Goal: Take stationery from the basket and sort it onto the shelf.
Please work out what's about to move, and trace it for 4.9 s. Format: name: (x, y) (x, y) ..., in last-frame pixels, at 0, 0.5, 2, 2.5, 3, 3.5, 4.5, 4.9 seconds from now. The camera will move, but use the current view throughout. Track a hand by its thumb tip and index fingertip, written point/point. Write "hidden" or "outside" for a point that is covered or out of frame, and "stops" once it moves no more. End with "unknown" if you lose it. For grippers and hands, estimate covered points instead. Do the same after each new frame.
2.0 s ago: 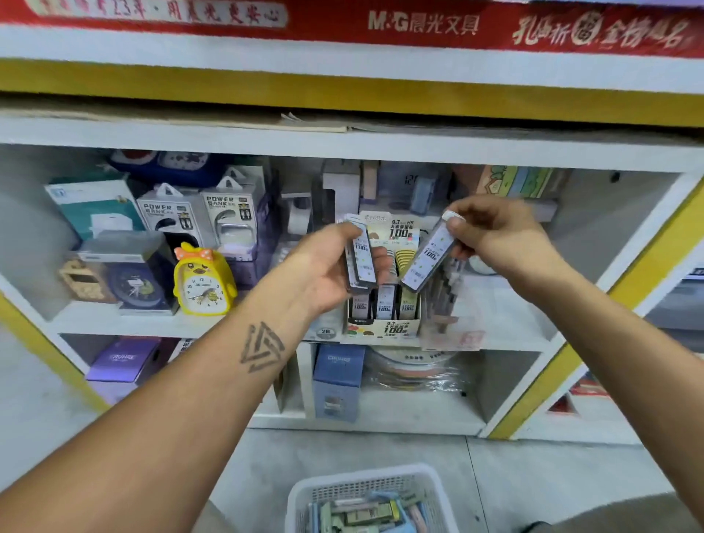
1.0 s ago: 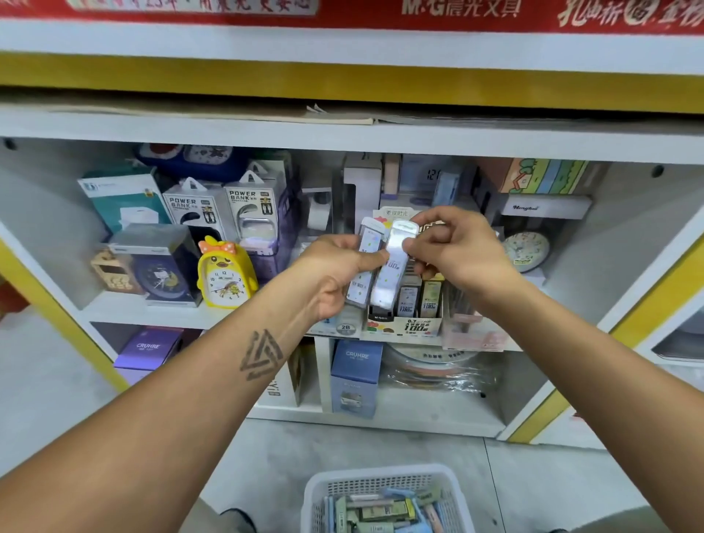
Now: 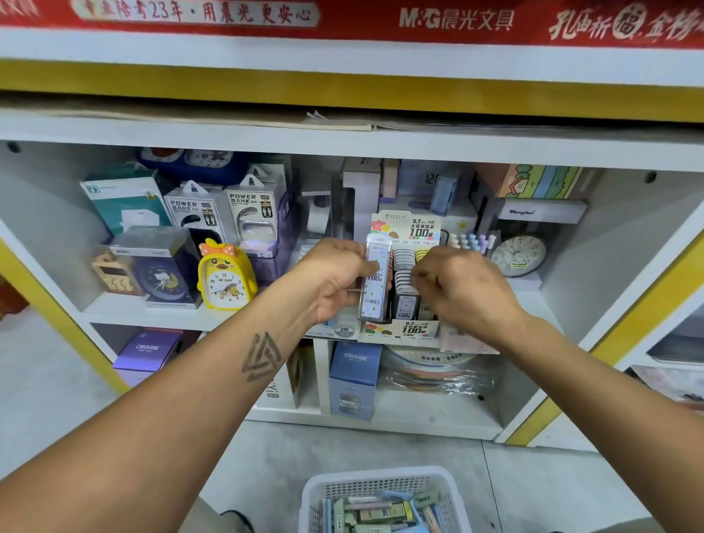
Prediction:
pale blue pencil lead case: (376, 277) (404, 285) (415, 250) (404, 259) hidden hidden hidden hidden
left hand: (376, 274)/(378, 263) (369, 279)/(383, 264) (399, 292)/(392, 264) (404, 286)/(396, 255) (380, 295)/(379, 259) (358, 514)/(360, 495) outside/(370, 523) outside
right hand: (421, 274)/(420, 280) (413, 257)/(410, 249) (427, 232)/(424, 224) (428, 264)/(410, 265) (436, 289)/(411, 288) (417, 524)/(404, 514) outside/(420, 515) outside

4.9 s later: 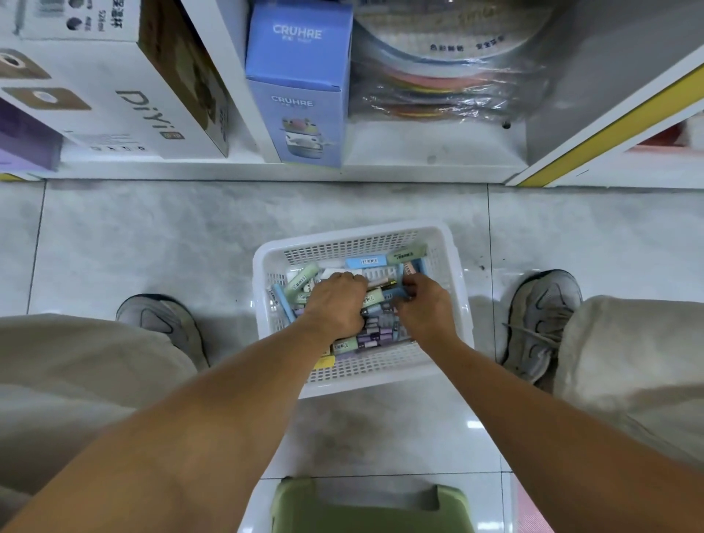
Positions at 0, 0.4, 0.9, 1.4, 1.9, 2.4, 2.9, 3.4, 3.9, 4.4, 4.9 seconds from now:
yellow pencil lead case: hidden hidden (346, 326) (392, 300) (448, 202) hidden hidden hidden hidden hidden hidden
bunch of pastel pens: hidden (371, 278) (364, 243) (347, 247) (366, 208) hidden hidden hidden hidden hidden hidden
blue eraser: hidden hidden (378, 208) (360, 203) (466, 39) hidden hidden hidden hidden hidden hidden
left hand: (350, 314)/(358, 292) (368, 299)/(370, 280) (375, 255)/(369, 240) (354, 264)/(355, 257) (404, 219)/(405, 207) unknown
right hand: (401, 297)/(401, 285) (422, 259)/(412, 262) (348, 318)/(336, 323) (408, 310)/(403, 311) (491, 187)/(472, 167) unknown

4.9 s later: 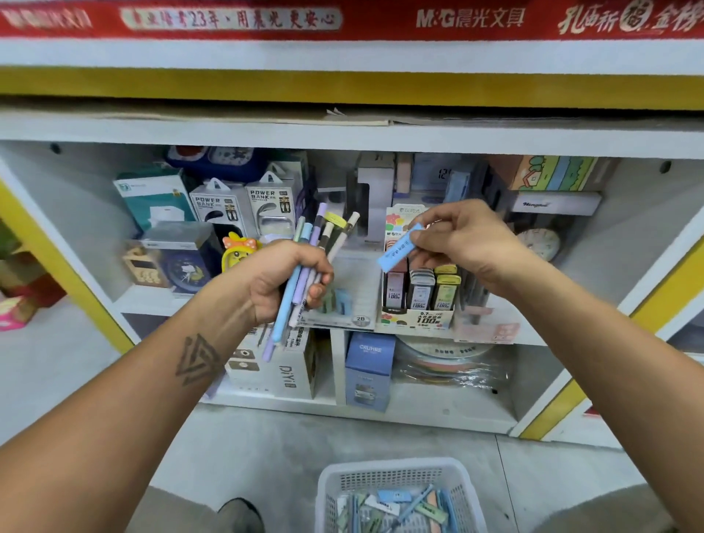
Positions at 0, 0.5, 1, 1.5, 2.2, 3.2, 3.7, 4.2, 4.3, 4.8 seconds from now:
yellow pencil lead case: (330, 232) (291, 244) (298, 246) (334, 250) (446, 237) (453, 250) (449, 251) (460, 284) (457, 274) (446, 278)
bunch of pastel pens: (296, 281) (261, 292) (267, 294) (298, 296) (410, 290) (414, 293) (388, 299) stops
blue eraser: (399, 249) (360, 270) (342, 295) hidden hidden hidden hidden hidden hidden hidden
off-white pen: (340, 240) (302, 250) (308, 253) (339, 267) (494, 247) hidden hidden hidden hidden hidden
left hand: (326, 277)/(323, 277) (291, 287)/(286, 280) (296, 290)/(293, 284) (333, 291)/(329, 289) (447, 275)/(441, 273) (452, 288)/(455, 281) (422, 286)/(416, 280) (411, 277)/(421, 268) (413, 277)/(423, 268) (417, 284)/(425, 276)
right hand: (415, 238)/(413, 236) (370, 253)/(363, 249) (351, 281)/(345, 284) (355, 240)/(356, 238) (519, 210)/(520, 201) (469, 227)/(461, 226) (482, 223)/(474, 218) (460, 255)/(473, 255) (457, 258)/(465, 248) (455, 264)/(456, 258)

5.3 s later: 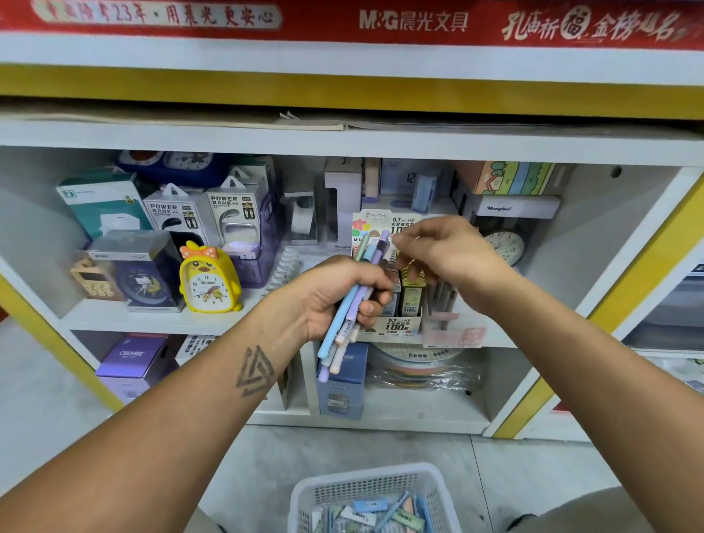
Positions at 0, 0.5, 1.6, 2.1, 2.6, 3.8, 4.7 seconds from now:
bunch of pastel pens: (351, 306) (354, 305) (381, 308) (386, 313) (357, 304) (377, 313) (389, 318)
pale green eraser: hidden hidden hidden hidden hidden (383, 253) (401, 253)
pale pink pen: (389, 255) (441, 264) (441, 287) hidden hidden hidden hidden
pale pink pen: hidden hidden hidden (420, 272) (411, 261) (440, 287) hidden
purple pen: hidden hidden hidden (410, 270) (384, 268) (399, 281) (420, 282)
left hand: (389, 292)/(389, 288) (396, 280)/(394, 285) (418, 288)/(414, 286) (429, 289)/(429, 287) (398, 272)/(400, 271) (412, 286)/(410, 279) (439, 284)/(439, 285)
right hand: (391, 244)/(392, 255) (469, 211)/(462, 212) (438, 263)/(439, 264) (428, 250)/(430, 249) (444, 239)/(426, 229) (441, 263)/(430, 255) (447, 240)/(440, 244)

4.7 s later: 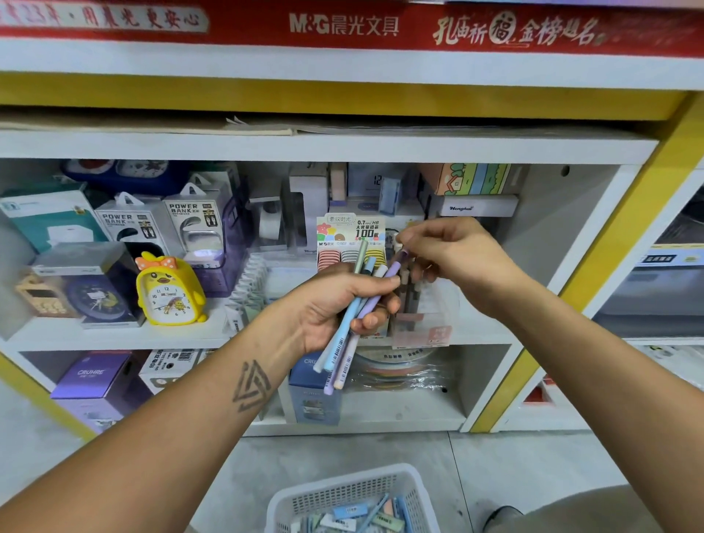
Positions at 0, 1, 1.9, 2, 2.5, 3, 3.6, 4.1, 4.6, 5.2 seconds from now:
bunch of pastel pens: (351, 323) (366, 324) (348, 336) (342, 333) (269, 312) (190, 325) (183, 331) (184, 331) (187, 329) (247, 308)
pale green eraser: (361, 256) hidden (371, 277) (371, 271) (320, 269) (275, 276) (249, 280) (252, 298) hidden hidden
purple pen: (382, 285) (432, 260) hidden hidden hidden hidden hidden hidden hidden hidden
left hand: (399, 286)/(399, 287) (404, 299)/(400, 298) (405, 307)/(399, 299) (395, 309)/(393, 295) (307, 265)/(310, 269) (228, 276)/(226, 273) (215, 287)/(212, 286) (212, 287)/(215, 284) (219, 289)/(216, 288) (254, 270)/(258, 267)
right hand: (407, 242)/(401, 246) (442, 242)/(445, 238) (367, 266)/(376, 271) (376, 259)/(380, 260) (334, 275)/(339, 268) (274, 271)/(264, 247) (260, 268)/(261, 262) (267, 287)/(258, 291) (250, 311)/(243, 302) (265, 262)/(266, 275)

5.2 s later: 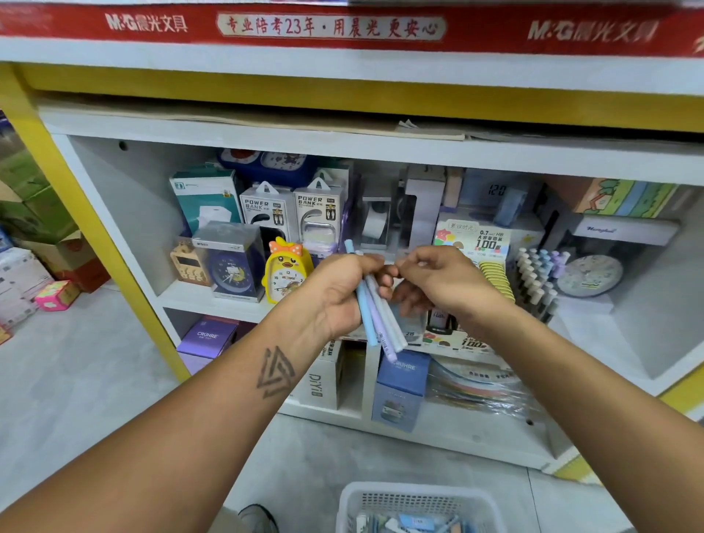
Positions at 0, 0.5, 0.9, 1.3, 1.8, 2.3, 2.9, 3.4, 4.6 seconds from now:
bunch of pastel pens: (373, 303) (433, 288) (466, 297) (492, 303) (475, 312) (481, 320) (490, 323) (489, 321) (507, 325)
pale pink pen: hidden (447, 285) (537, 251) (566, 278) (565, 289) (543, 320) hidden hidden hidden
pale grey-blue pen: hidden hidden hidden (500, 311) (485, 329) (491, 340) (509, 327) (603, 297) (561, 282)
left hand: (384, 268)/(389, 266) (452, 245)/(458, 231) (488, 251)/(496, 248) (533, 268)/(538, 272) (502, 276)/(512, 272) (509, 288)/(518, 283) (533, 298)/(546, 284) (522, 284)/(529, 276) (535, 301)/(549, 304)
right hand: (395, 262)/(394, 275) (471, 324)/(459, 310) (583, 274)/(575, 263) (594, 293)/(592, 286) (581, 262)/(572, 243) (546, 306)/(530, 294) (538, 272)/(529, 277) (624, 239)/(614, 245) (590, 286)/(565, 254)

